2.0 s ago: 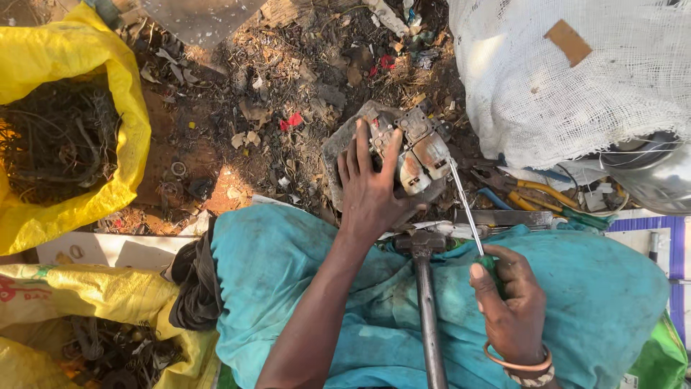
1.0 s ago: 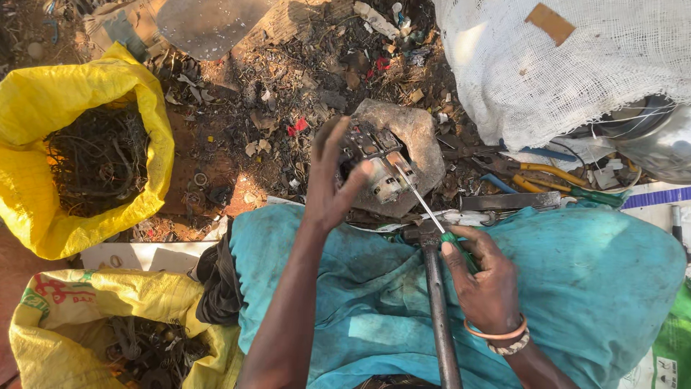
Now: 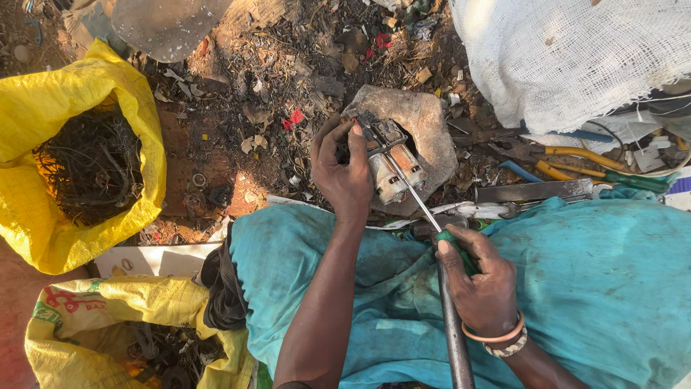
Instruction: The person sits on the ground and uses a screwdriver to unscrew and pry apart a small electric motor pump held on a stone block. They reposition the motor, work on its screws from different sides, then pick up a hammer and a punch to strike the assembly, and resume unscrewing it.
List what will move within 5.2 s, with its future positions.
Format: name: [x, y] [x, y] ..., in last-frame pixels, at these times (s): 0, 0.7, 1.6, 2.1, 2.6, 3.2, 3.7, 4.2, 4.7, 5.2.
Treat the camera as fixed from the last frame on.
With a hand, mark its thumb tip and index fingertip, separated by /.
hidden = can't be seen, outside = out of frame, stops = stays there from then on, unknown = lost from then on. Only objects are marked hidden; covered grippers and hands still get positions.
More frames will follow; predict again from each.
twin-cylinder electric motor pump: [387, 158] [389, 162] [394, 165] [392, 166] [380, 168] [380, 157] [372, 157] [401, 157] [398, 143] [398, 157]
green-handled screwdriver: [432, 221] [438, 232] [446, 243] [445, 231] [476, 226] [460, 217] [473, 210] [507, 225] [513, 210] [504, 215]
left hand: [354, 130]/[351, 123] [368, 133]/[369, 123] [369, 141]/[370, 127] [369, 140]/[371, 124] [359, 148]/[360, 128] [394, 187]/[383, 123] [360, 206]/[385, 146] [452, 131]/[420, 128] [391, 85]/[376, 111] [379, 117]/[361, 83]
right hand: [441, 247]/[450, 227] [465, 241]/[443, 239] [478, 258]/[456, 260] [448, 253]/[451, 229] [490, 250]/[493, 231] [472, 247]/[477, 229] [490, 240]/[490, 221] [519, 253]/[532, 231] [533, 238]/[547, 212] [523, 246]/[535, 220]

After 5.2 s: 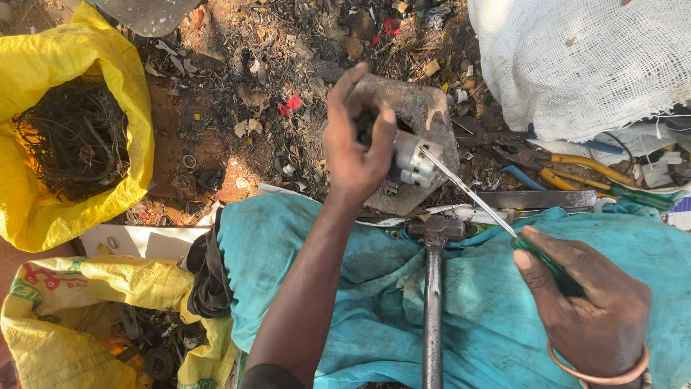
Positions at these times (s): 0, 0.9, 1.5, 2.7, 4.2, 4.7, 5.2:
twin-cylinder electric motor pump: [397, 155] [405, 146] [405, 149] [414, 142] [383, 160] [406, 145] [405, 140]
green-handled screwdriver: [503, 224] [504, 187] [491, 197] [521, 186] hidden hidden hidden
left hand: [380, 110]/[364, 72] [374, 114]/[368, 94] [373, 117]/[370, 94] [387, 108]/[382, 88] [361, 178]/[345, 140] [392, 180]/[365, 132] [395, 167]/[373, 120]
right hand: [520, 257]/[535, 231] [521, 218]/[535, 192] [510, 224]/[522, 197] [555, 193]/[538, 185] [384, 182]/[417, 133] [424, 166]/[428, 111] [416, 136]/[439, 117]

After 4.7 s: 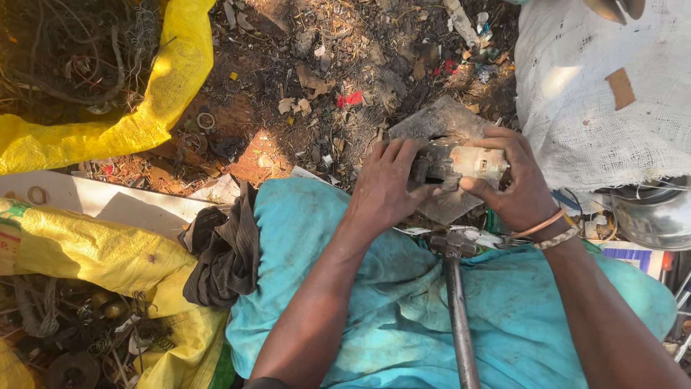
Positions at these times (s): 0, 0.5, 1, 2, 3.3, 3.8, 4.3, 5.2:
twin-cylinder electric motor pump: [459, 164] [454, 160] [466, 173] [481, 179] [481, 179] [481, 179] [481, 179] [467, 161]
green-handled screwdriver: hidden hidden hidden [504, 209] [515, 233] [515, 233] [515, 233] hidden
flat steel chisel: hidden hidden hidden [371, 148] [351, 144] [351, 150] [350, 147] [366, 133]
left hand: [436, 192]/[426, 144] [429, 183]/[428, 136] [434, 217]/[442, 159] [394, 142]/[389, 130] [367, 131]/[359, 130] [364, 129]/[357, 127] [366, 138]/[357, 133] [371, 134]/[372, 119]
right hand: [460, 186]/[475, 142] [470, 158]/[478, 149] [466, 199]/[496, 141] [511, 225]/[510, 191] outside outside [652, 296]/outside [443, 178]/[497, 131]

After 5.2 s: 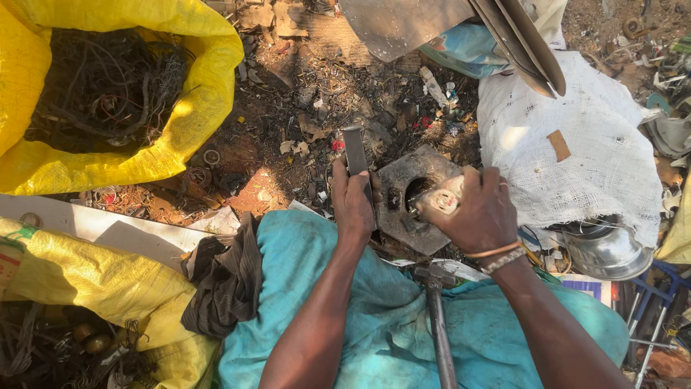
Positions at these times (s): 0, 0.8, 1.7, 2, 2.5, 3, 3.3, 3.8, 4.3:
metal-handled hammer: [438, 327] [438, 327] [438, 318] [443, 324] [464, 318] [460, 267] [484, 264] [471, 272] [493, 293]
flat steel chisel: [357, 173] [401, 182] [394, 177] [396, 179] [397, 177] [400, 173] [403, 176] [406, 177] [409, 183]
left hand: [362, 174]/[363, 161] [407, 182]/[397, 155] [385, 153]/[362, 147] [393, 154]/[370, 147] [401, 150]/[370, 139] [401, 154]/[377, 151] [402, 155]/[375, 146] [403, 159]/[374, 149] [412, 166]/[382, 144]
right hand: [425, 214]/[467, 175] [434, 224]/[457, 198] [424, 337]/[438, 320] [433, 361]/[451, 305] [456, 331]/[453, 323] [451, 291]/[473, 249] [478, 301]/[507, 259] [464, 300]/[480, 265] [480, 319]/[500, 285]

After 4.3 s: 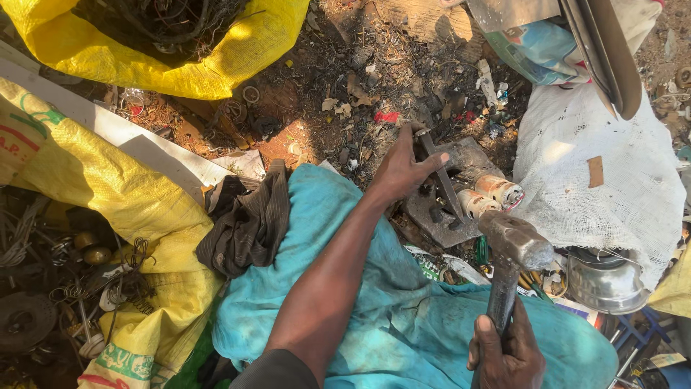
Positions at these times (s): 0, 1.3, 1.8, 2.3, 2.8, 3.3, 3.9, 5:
twin-cylinder electric motor pump: [486, 199] [486, 199] [486, 199] [472, 259] [515, 261] [465, 186] [475, 237] [466, 244]
metal-handled hammer: [502, 297] [436, 327] [408, 310] stops
flat steel chisel: [441, 173] [415, 157] [414, 159] [415, 156] [409, 142] [388, 129] stops
left hand: [451, 155]/[421, 127] [412, 134]/[393, 118] [412, 136]/[394, 118] [412, 133]/[393, 116] [400, 120]/[376, 109] [368, 111]/[351, 108] [378, 115]/[358, 109] [379, 107]/[353, 100]
right hand: [480, 319]/[506, 292] [430, 346]/[415, 326] [401, 319]/[385, 318] [433, 278]/[465, 244] [487, 290]/[511, 247] [446, 224]/[465, 170] [478, 238]/[493, 222] [507, 232]/[514, 210]

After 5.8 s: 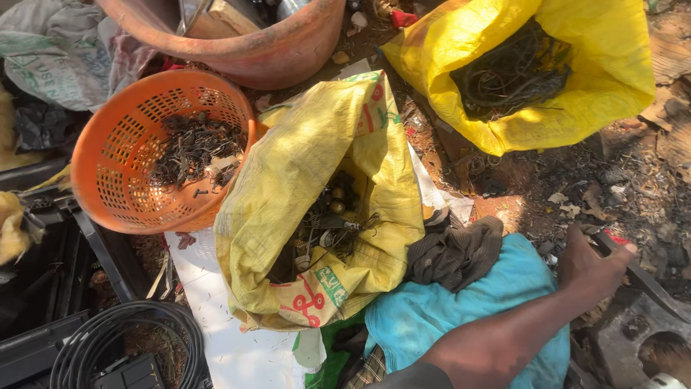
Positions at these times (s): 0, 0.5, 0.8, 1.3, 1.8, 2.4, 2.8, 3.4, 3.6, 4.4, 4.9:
twin-cylinder electric motor pump: [669, 384] [669, 384] [669, 384] outside outside outside outside outside outside outside outside
flat steel chisel: [641, 278] [650, 281] [637, 275] [625, 273] [625, 271] [612, 267] [622, 268] [657, 295] [661, 298] [646, 302] [653, 361]
left hand: [639, 243]/[588, 224] [660, 248]/[611, 226] [643, 247]/[604, 227] [632, 247]/[595, 226] [633, 246]/[598, 225] [624, 238]/[597, 232] [638, 240]/[608, 225] [673, 272]/[628, 245] [683, 271]/[643, 240] [677, 283]/[640, 252] [665, 348]/[636, 308]

